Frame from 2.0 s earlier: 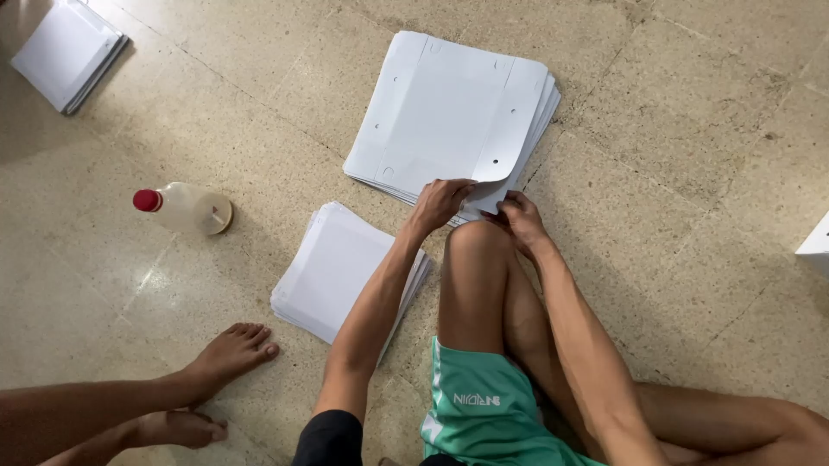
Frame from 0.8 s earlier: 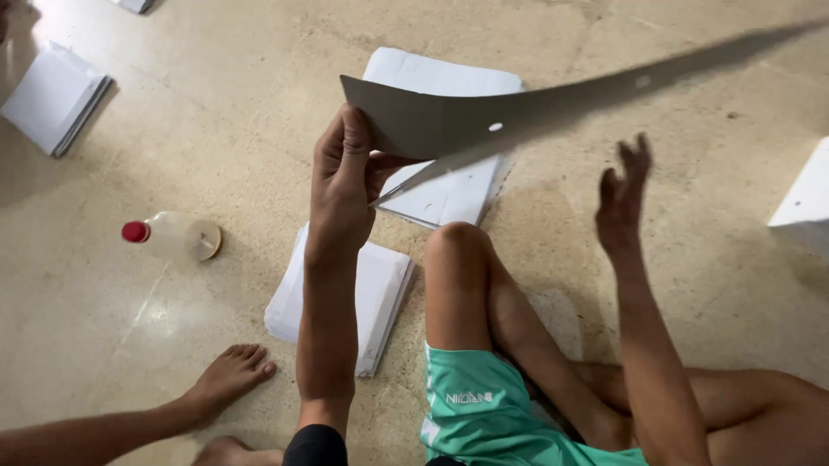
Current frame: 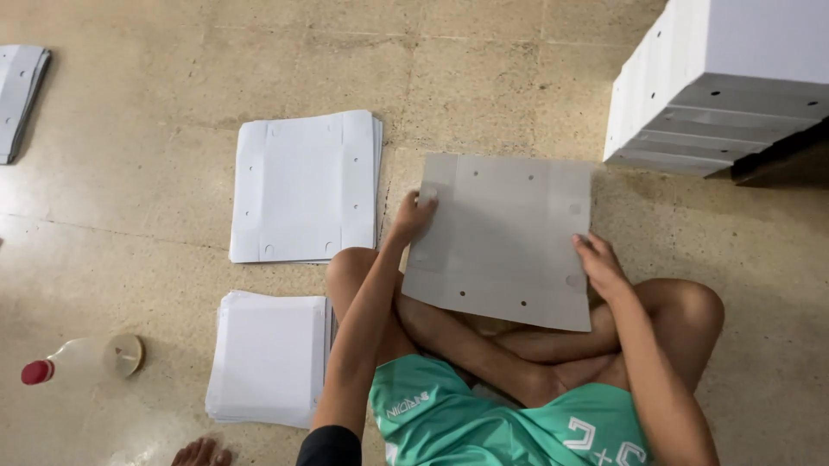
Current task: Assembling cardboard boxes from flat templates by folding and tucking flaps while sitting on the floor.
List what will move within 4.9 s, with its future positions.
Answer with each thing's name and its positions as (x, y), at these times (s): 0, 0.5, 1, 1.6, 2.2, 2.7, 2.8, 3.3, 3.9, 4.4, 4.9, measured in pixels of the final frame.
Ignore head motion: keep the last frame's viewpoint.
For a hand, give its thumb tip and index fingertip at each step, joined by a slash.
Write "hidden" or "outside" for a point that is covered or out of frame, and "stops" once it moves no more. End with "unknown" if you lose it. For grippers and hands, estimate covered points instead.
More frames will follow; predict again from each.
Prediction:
large white-and-grey cardboard box template: (501, 239) (497, 232) (499, 228) (494, 227) (496, 230) (488, 236) (486, 235) (481, 235) stops
left hand: (434, 199)/(423, 195) (430, 213)/(419, 211) (441, 214)/(425, 190) (551, 175)/(569, 148) (546, 156)/(554, 158) (537, 200)/(544, 187) (535, 202)/(543, 186) (535, 200)/(542, 190) (543, 204)/(545, 187) (540, 203)/(544, 185) (546, 205)/(542, 193)
right hand: (568, 228)/(585, 228) (569, 232)/(579, 233) (568, 231)/(580, 226) (575, 228)/(580, 222) (578, 231)/(579, 225) (574, 218)/(571, 216) (570, 210)/(567, 208) (559, 191)/(553, 200) (556, 190)/(548, 198) (547, 186)/(546, 198) (540, 234)/(544, 241)

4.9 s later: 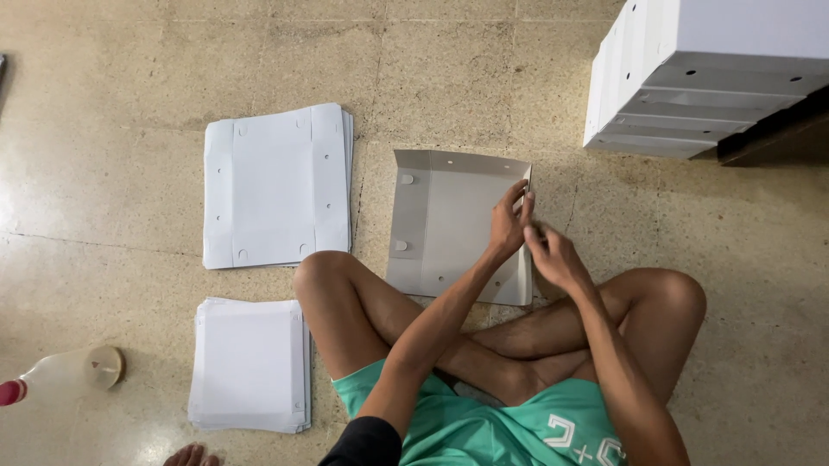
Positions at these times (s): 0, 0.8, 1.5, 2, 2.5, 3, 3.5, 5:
large white-and-grey cardboard box template: (460, 229) (463, 226) (462, 217) (467, 220) (465, 221) (462, 222) (479, 234) (488, 248)
left hand: (531, 195)/(528, 182) (525, 305)/(517, 283) (516, 247)/(514, 248) (515, 276)/(521, 255) (518, 274)/(526, 260) (520, 270)/(526, 257) (513, 307)/(512, 302) (422, 200)/(429, 212)
right hand: (524, 226)/(530, 232) (534, 256)/(543, 282) (535, 264)/(526, 271) (531, 260)/(524, 273) (534, 258)/(531, 269) (530, 258)/(528, 266) (561, 243)/(564, 247) (443, 225)/(447, 198)

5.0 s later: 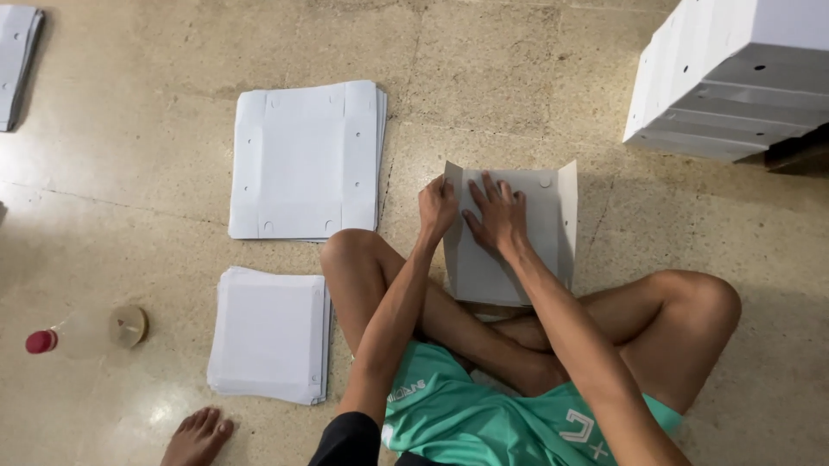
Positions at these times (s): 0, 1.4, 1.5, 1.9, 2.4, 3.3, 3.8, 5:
large white-and-grey cardboard box template: (510, 237) (515, 239) (513, 239) (513, 240) (513, 242) (508, 242) (511, 246) (479, 219)
left hand: (446, 184)/(453, 197) (481, 198)/(475, 203) (484, 203)/(485, 198) (510, 213)/(537, 185) (520, 186)/(523, 188) (479, 188)/(473, 197) (478, 188)/(469, 190) (518, 279)/(519, 264)
right hand: (465, 211)/(471, 184) (579, 186)/(577, 200) (577, 187)/(575, 201) (577, 190)/(571, 188) (571, 183)/(559, 196) (539, 186)/(549, 203) (540, 184)/(543, 178) (529, 256)/(534, 262)

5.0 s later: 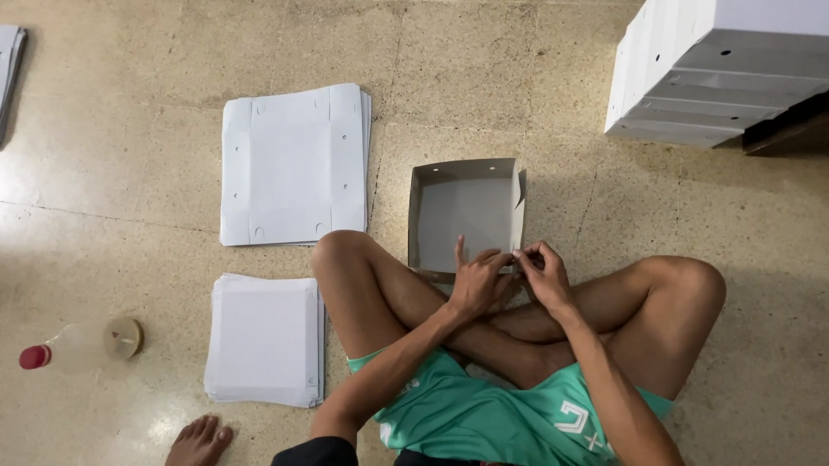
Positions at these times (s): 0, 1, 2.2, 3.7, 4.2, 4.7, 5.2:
left hand: (507, 275)/(507, 260) (502, 261)/(505, 255) (501, 272)/(499, 252) (508, 193)/(510, 194) (509, 196)/(511, 191) stops
right hand: (516, 252)/(521, 258) (517, 247)/(520, 262) (508, 254)/(516, 272) (528, 188)/(524, 202) (522, 189)/(522, 203) (522, 192)/(522, 206) (520, 191)/(516, 201)

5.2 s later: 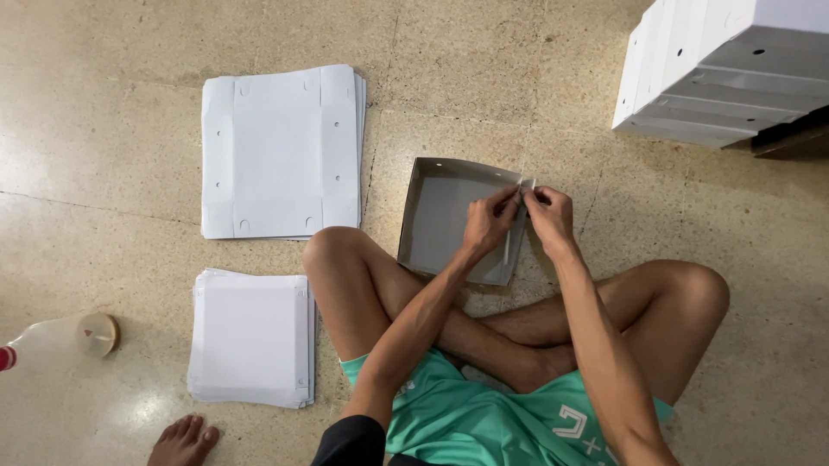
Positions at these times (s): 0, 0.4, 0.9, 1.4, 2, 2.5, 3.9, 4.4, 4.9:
large white-and-grey cardboard box template: (461, 221) (462, 221) (470, 219) (473, 228) (497, 182) (493, 179) (502, 183) (501, 163) (521, 156)
left hand: (516, 199)/(518, 191) (519, 204)/(519, 182) (459, 175)/(463, 157) (433, 188)/(439, 171) (486, 256)/(451, 209) (460, 242)/(450, 212) (463, 238)/(446, 207) (452, 217)/(427, 192) (326, 324)/(322, 312)
right hand: (527, 189)/(522, 199) (531, 190)/(522, 205) (519, 191)/(534, 173) (517, 183)/(517, 173) (543, 223)/(558, 205) (541, 242)/(551, 223) (537, 250)/(541, 234) (530, 226)/(542, 195) (499, 252)/(516, 217)

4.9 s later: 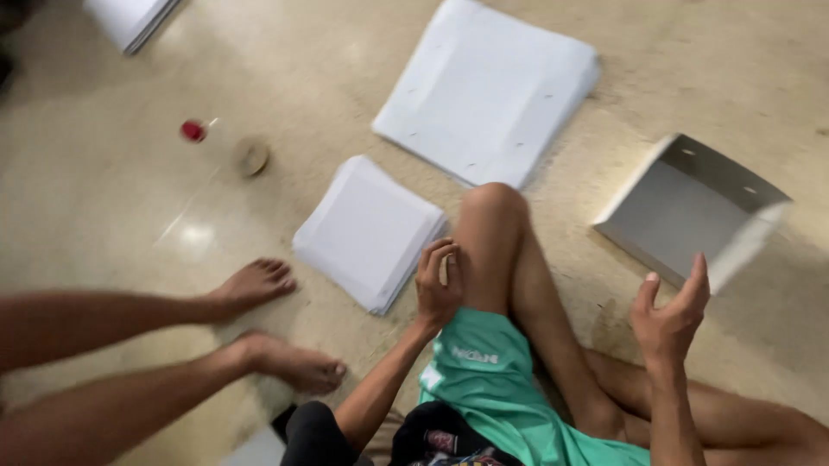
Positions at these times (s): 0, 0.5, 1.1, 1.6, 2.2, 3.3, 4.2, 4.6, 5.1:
small white-and-grey cardboard lid template: (368, 233) (368, 233) (341, 228) (331, 229) (365, 202) (600, 235) (645, 288) (647, 275) (638, 267)
left hand: (452, 261)/(456, 248) (369, 263)/(353, 254) (360, 263)/(342, 256) (359, 265)/(341, 256) (350, 254)/(329, 242) (540, 266)/(558, 237) (588, 247)/(598, 234) (603, 229)/(595, 222) (585, 226)/(582, 212)
right hand: (650, 279)/(693, 254) (398, 223)/(401, 203) (398, 216)/(409, 204) (375, 210)/(381, 203) (426, 227)/(431, 204) (671, 271)/(710, 257) (771, 282)/(754, 279) (714, 291)/(718, 289) (708, 278)/(713, 281)

